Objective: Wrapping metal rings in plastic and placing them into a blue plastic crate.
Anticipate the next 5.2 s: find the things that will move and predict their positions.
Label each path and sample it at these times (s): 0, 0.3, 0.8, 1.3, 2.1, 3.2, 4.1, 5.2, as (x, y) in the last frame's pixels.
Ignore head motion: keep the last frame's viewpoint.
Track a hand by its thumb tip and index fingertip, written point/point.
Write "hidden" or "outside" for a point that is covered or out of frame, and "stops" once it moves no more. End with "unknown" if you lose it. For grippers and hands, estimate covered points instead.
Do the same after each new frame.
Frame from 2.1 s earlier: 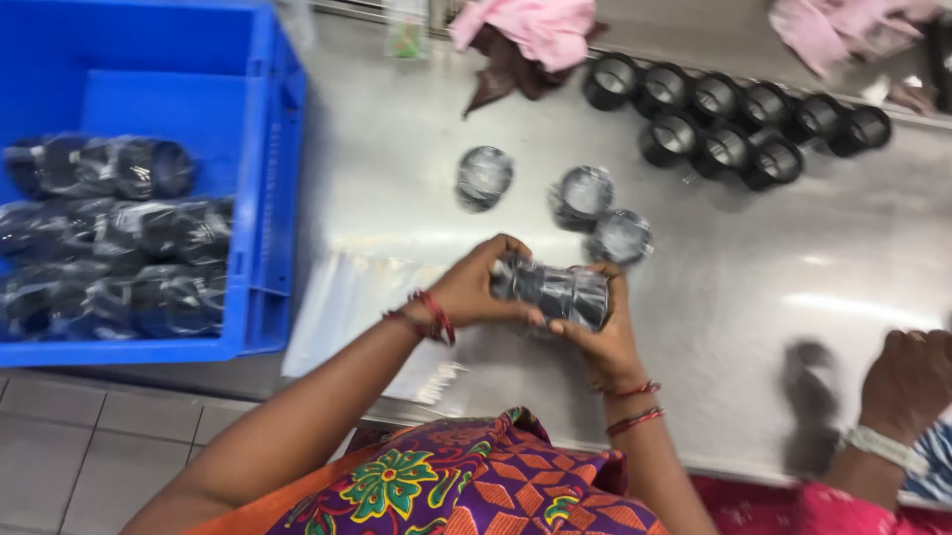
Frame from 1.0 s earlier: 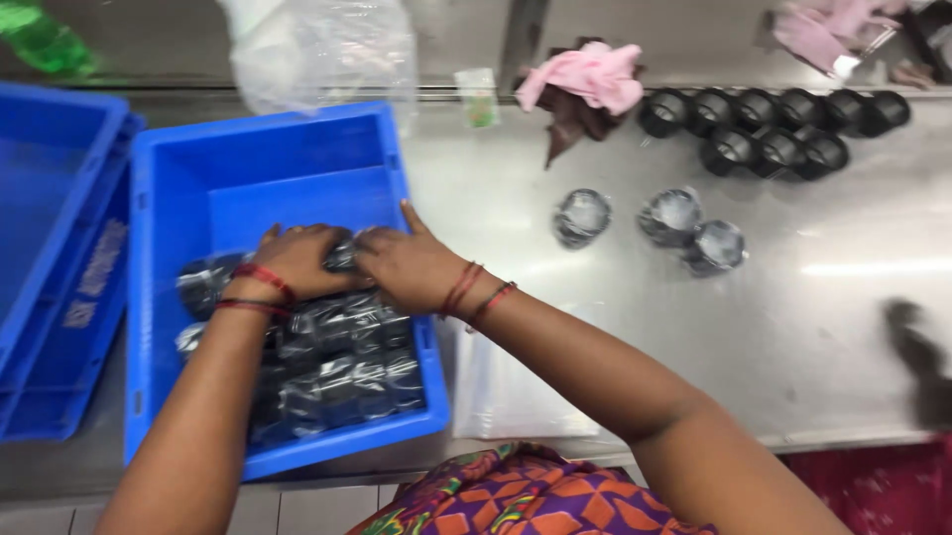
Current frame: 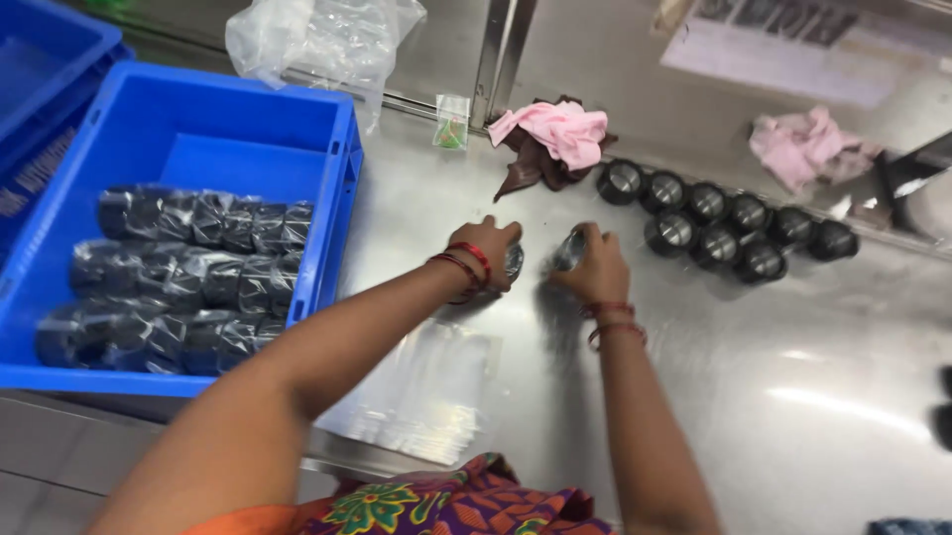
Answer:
plastic-wrapped ring: (509, 263) (476, 234) (201, 161) (197, 173) (156, 162) stops
plastic-wrapped ring: (565, 260) (488, 244) (215, 164) (210, 177) (185, 167) stops
plastic-wrapped ring: (574, 245) (532, 249) (259, 166) (244, 170) (223, 176) stops
black metal ring: (620, 181) (620, 181) (620, 181) (620, 181) (603, 199) (590, 394) (567, 355) (548, 235)
black metal ring: (671, 233) (671, 233) (671, 233) (671, 233) (671, 233) (671, 233) (671, 233) (544, 357)
left hand: (495, 285)/(506, 236) (490, 289)/(486, 207) (235, 198)/(240, 139) (246, 213)/(247, 143) (491, 414)/(483, 400) (575, 366)/(577, 363) (517, 370)/(517, 340) (552, 347)/(554, 343)
right hand: (551, 278)/(578, 232) (516, 271)/(532, 215) (285, 122)/(279, 124) (208, 132)/(214, 139) (589, 229)/(601, 181) (577, 411)/(572, 359) (574, 355)/(586, 351) (580, 342)/(575, 347)

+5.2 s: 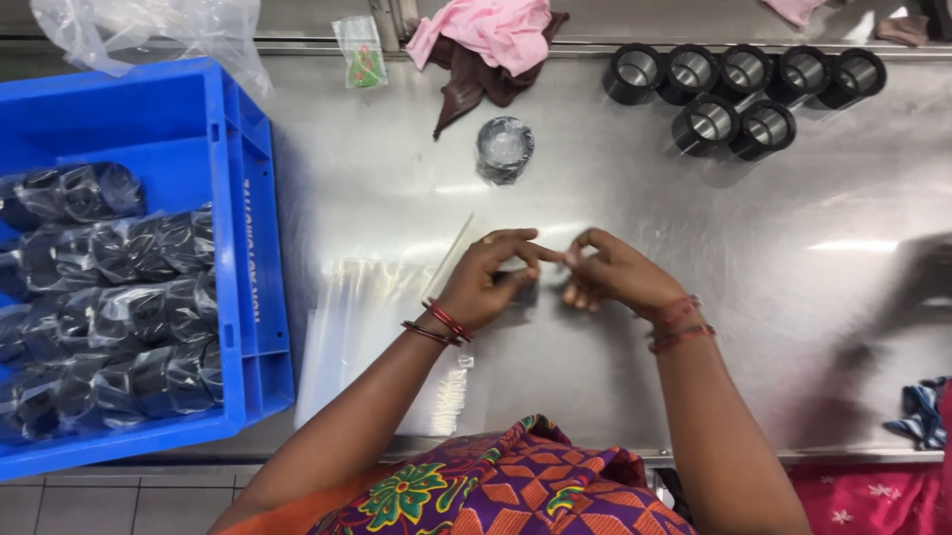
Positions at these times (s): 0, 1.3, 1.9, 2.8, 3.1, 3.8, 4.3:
black metal ring: (524, 288) (572, 161) stops
black metal ring: (705, 126) (721, 134) (583, 269) (531, 278) (549, 277) (625, 182) (625, 182)
black metal ring: hidden (822, 177) (822, 177) (822, 177) (822, 177) (795, 206) (573, 308)
small clear plastic bag: hidden (480, 297) (519, 284) (530, 278) (548, 277) hidden hidden
small clear plastic bag: hidden hidden hidden hidden hidden (521, 318) (551, 301)
left hand: (534, 274)/(535, 270) (493, 312)/(489, 307) (522, 271)/(521, 265) (516, 286)/(521, 262) (533, 295)/(536, 261) (521, 299)/(519, 299) (548, 299)/(546, 294)
right hand: (569, 257)/(569, 262) (672, 146)/(748, 113) (570, 295)/(577, 244) (534, 298)/(549, 268) (539, 294)/(557, 271) (749, 216)/(817, 189) (588, 308)/(595, 277)

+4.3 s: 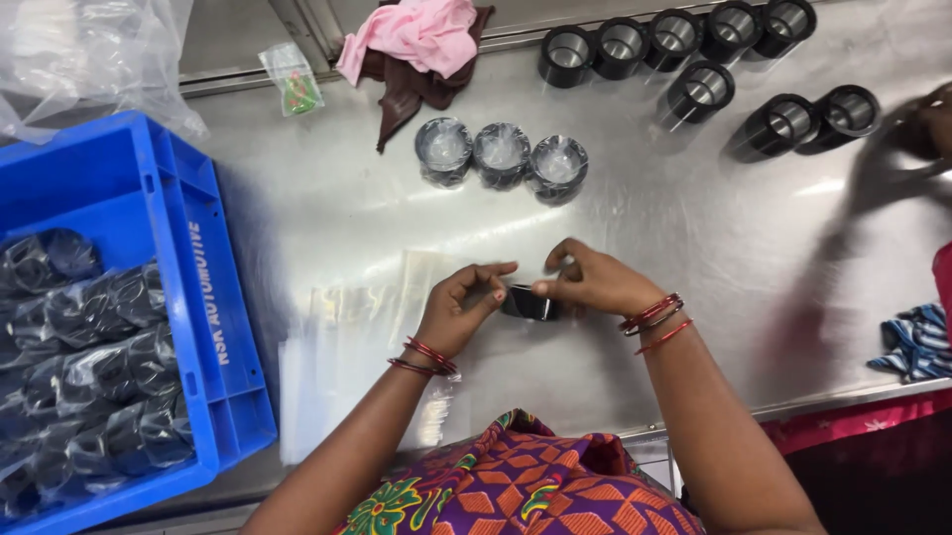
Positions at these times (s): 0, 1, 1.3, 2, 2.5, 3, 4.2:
black metal ring: (528, 302) (511, 286) (531, 219) (515, 212) stops
black metal ring: (779, 125) (779, 125) (779, 125) (602, 252) (552, 318) (486, 308) (571, 222)
black metal ring: (842, 114) (842, 114) (842, 114) (842, 114) (842, 114) (842, 114) (586, 305)
small clear plastic bag: (506, 297) (511, 286) (532, 219) hidden hidden hidden hidden
small clear plastic bag: hidden hidden hidden (504, 311) (529, 314) (492, 304) hidden
left hand: (503, 296)/(500, 291) (494, 293)/(492, 269) (447, 336)/(441, 322) (499, 303)/(498, 296) (510, 308)/(508, 308) (481, 314)/(485, 280) (513, 327)/(511, 319)
right hand: (546, 298)/(553, 265) (503, 303)/(522, 278) (524, 270)/(563, 195) (584, 280)/(603, 223) (545, 343)/(534, 291) (500, 313)/(511, 299) (577, 328)/(588, 259)

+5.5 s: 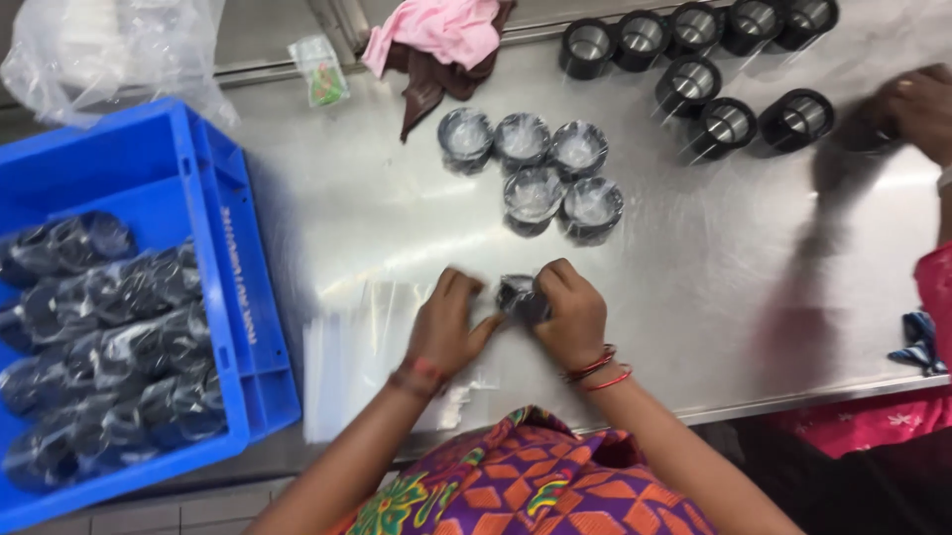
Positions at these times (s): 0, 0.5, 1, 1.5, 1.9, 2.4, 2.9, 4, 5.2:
black metal ring: (689, 86) (689, 86) (689, 86) (689, 86) (689, 86) (689, 86) (668, 101) (591, 341) (543, 326)
black metal ring: (521, 297) (421, 220) stops
black metal ring: (723, 126) (717, 139) (572, 307) (511, 342) (509, 322) (518, 273) (476, 241) stops
small clear plastic bag: hidden (518, 337) (534, 308) (511, 350) (508, 322) (517, 273) hidden hidden hidden
small clear plastic bag: hidden hidden hidden hidden hidden hidden (505, 354) (535, 351) (550, 322)
left hand: (497, 317)/(482, 289) (515, 337)/(513, 335) (525, 314)/(522, 310) (505, 314)/(501, 312) (493, 324)/(493, 295) (475, 365)/(475, 360) (505, 344)/(502, 342) (533, 348)/(529, 343) (534, 330)/(531, 306)
right hand: (521, 304)/(534, 292) (684, 167)/(740, 116) (570, 328)/(560, 281) (491, 358)/(498, 305) (512, 332)/(522, 308) (531, 311)/(529, 275) (643, 121)/(708, 82) (604, 369)/(585, 308) (532, 344)/(553, 319)

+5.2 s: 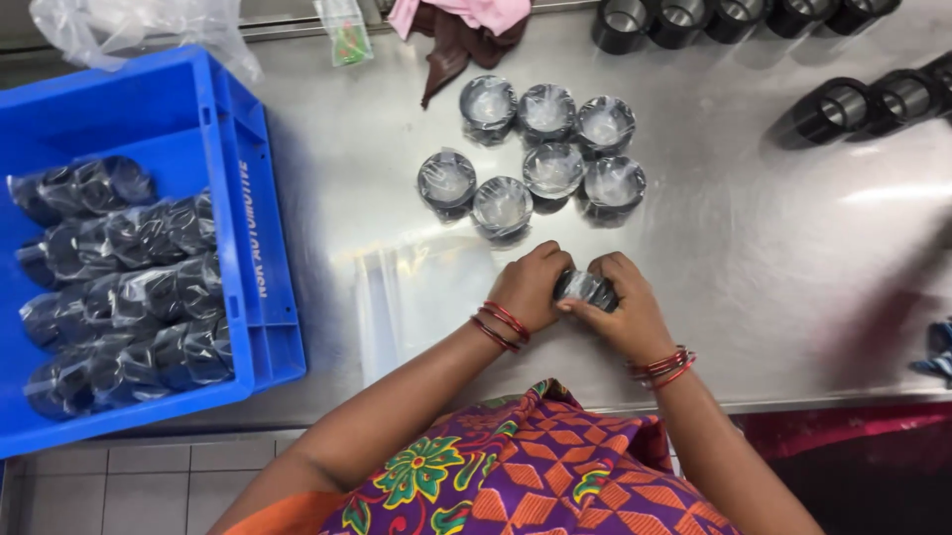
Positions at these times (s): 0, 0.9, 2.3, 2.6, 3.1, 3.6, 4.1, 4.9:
black metal ring: (585, 290) (654, 47) stops
black metal ring: (831, 108) (754, 119) (628, 269) (610, 265) (714, 186) (705, 107) stops
black metal ring: (940, 82) (940, 82) (940, 82) (940, 82) (940, 82) (829, 191) (703, 273) (631, 274)
small clear plastic bag: hidden (569, 315) (605, 285) (597, 269) (701, 191) hidden hidden hidden
small clear plastic bag: hidden hidden hidden hidden (561, 338) (590, 295) (630, 288) (603, 279)
left hand: (566, 298)/(566, 273) (575, 294)/(568, 290) (591, 289)/(592, 257) (577, 271)/(583, 247) (563, 319)/(569, 311) (589, 284)/(588, 279) (635, 279)/(634, 273) (592, 294)/(599, 247)
right hand: (565, 310)/(589, 286) (697, 161)/(756, 83) (592, 268)/(616, 253) (602, 299)/(604, 263) (700, 228)/(733, 178) (719, 236)/(802, 170) (639, 316)/(631, 265) (595, 296)/(612, 275)

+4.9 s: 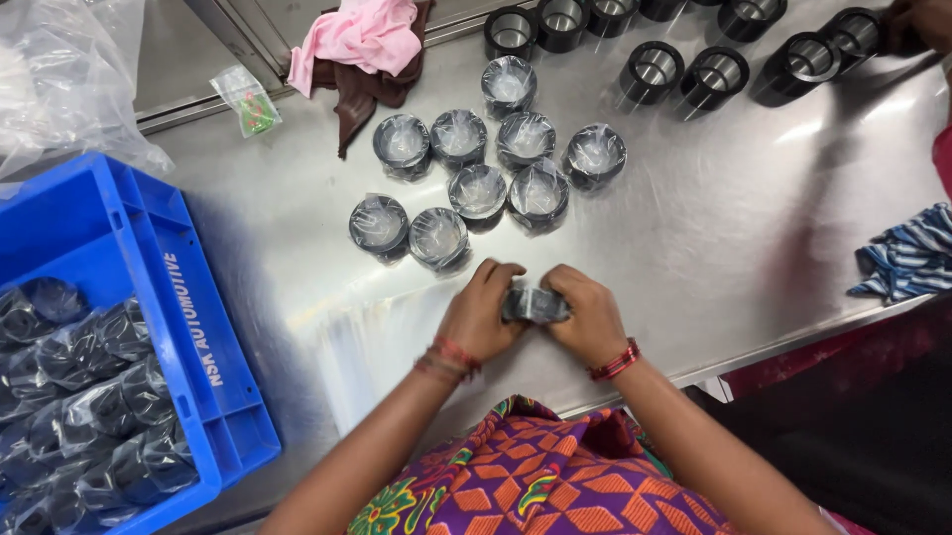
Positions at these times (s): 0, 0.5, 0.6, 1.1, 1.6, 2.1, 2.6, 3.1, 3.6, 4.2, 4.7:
black metal ring: (652, 71) (652, 71) (637, 86) (632, 240) (566, 318) (508, 310) (534, 250) (516, 260) stops
black metal ring: (534, 303) (584, 188) stops
black metal ring: (714, 76) (714, 76) (714, 76) (714, 76) (714, 76) (714, 76) (714, 76) (692, 99) (533, 346) (442, 389) (445, 371)
small clear plastic bag: hidden (492, 369) (497, 363) (526, 321) (548, 325) (509, 309) (534, 250) hidden hidden hidden hidden
small clear plastic bag: hidden hidden hidden hidden hidden hidden (495, 367) (501, 355) (508, 340) (506, 370) (495, 345)
left hand: (527, 320)/(521, 274) (501, 350)/(499, 343) (503, 345)/(499, 341) (517, 318)/(515, 312) (536, 326)/(531, 320) (497, 317)/(496, 293) (496, 349)/(497, 337) (501, 340)/(500, 335) (504, 337)/(502, 327) (474, 361)/(472, 343) (473, 356)/(469, 317)
right hand: (532, 321)/(542, 296) (642, 136)/(626, 96) (649, 96)/(642, 29) (618, 273)/(620, 209) (561, 359)/(535, 292) (519, 325)/(525, 291) (546, 283)/(547, 243) (687, 145)/(681, 78) (559, 367)/(531, 309) (492, 349)/(502, 317) (492, 359)/(503, 326)

